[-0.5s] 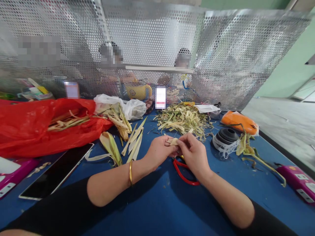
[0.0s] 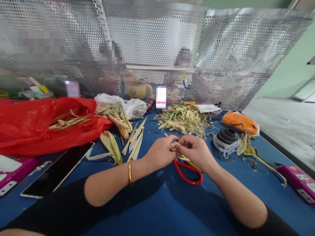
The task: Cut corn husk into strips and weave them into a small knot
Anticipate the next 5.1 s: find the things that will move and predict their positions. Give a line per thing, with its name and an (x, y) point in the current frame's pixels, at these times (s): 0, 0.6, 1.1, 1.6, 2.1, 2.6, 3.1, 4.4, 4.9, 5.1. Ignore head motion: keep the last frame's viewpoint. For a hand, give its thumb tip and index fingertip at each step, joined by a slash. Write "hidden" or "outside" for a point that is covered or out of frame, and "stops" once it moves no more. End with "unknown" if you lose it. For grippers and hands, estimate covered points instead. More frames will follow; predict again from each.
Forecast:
pale corn husk strip knot: (174, 146) (186, 159) (185, 158) (172, 154) (174, 153) (160, 145) (165, 150) (163, 145) (174, 160) (176, 159)
left hand: (178, 153)/(182, 146) (182, 167)/(186, 171) (191, 163)/(185, 169) (181, 150)/(177, 159) (178, 154)/(175, 163) (167, 139)/(168, 145) (172, 146)/(173, 146) (167, 138)/(169, 147) (181, 162)/(178, 172) (183, 167)/(180, 176)
right hand: (175, 145)/(178, 151) (183, 135)/(186, 143) (183, 134)/(184, 142) (177, 140)/(176, 148) (181, 137)/(185, 142) (180, 148)/(172, 146) (171, 161)/(164, 161) (176, 160)/(171, 160) (170, 150)/(173, 156) (173, 146)/(177, 152)

